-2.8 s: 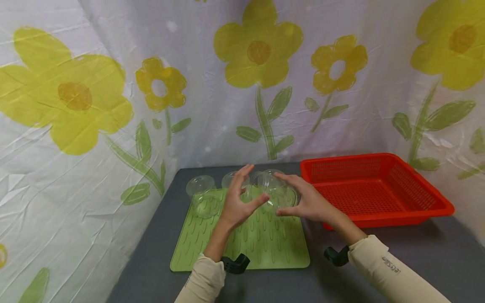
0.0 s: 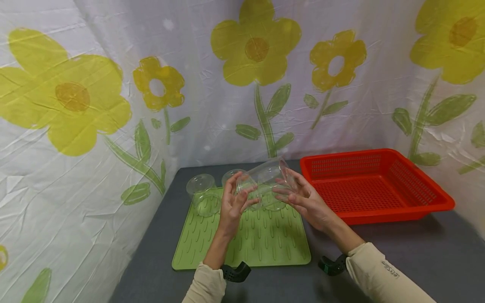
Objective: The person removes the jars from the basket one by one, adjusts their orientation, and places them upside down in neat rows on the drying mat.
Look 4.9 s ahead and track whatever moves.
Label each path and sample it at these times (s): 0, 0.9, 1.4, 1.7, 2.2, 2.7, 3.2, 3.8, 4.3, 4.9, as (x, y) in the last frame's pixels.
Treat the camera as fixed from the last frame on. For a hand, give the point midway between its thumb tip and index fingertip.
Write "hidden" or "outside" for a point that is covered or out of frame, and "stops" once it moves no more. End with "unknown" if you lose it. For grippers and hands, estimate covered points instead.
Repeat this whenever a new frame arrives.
clear plastic jar: (265, 182) (270, 187) (272, 195) (269, 202) (269, 204) (265, 207) (263, 211) (263, 212) (253, 216) (237, 217)
left hand: (239, 180) (236, 183) (259, 197) (261, 200) (259, 201) (254, 202) (252, 205) (230, 205) (192, 213) (186, 227)
right hand: (281, 181) (282, 183) (273, 196) (270, 199) (269, 200) (268, 201) (263, 204) (262, 205) (253, 208) (236, 208)

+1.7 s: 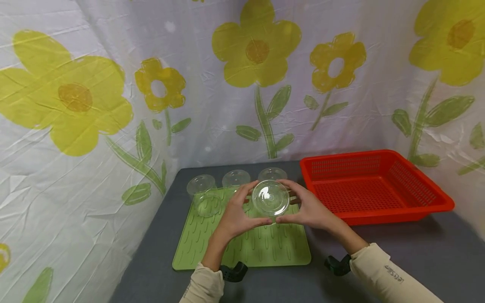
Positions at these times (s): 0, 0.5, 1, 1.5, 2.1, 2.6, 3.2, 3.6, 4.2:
clear plastic jar: (270, 202) (269, 204) (265, 208) (264, 211) (264, 212) (254, 217) (238, 217) (222, 218) (207, 220)
left hand: (261, 201) (260, 202) (254, 203) (252, 206) (231, 205) (193, 213) (187, 227) stops
right hand: (270, 200) (270, 200) (269, 201) (264, 204) (263, 205) (253, 208) (237, 208) (222, 208) (207, 211)

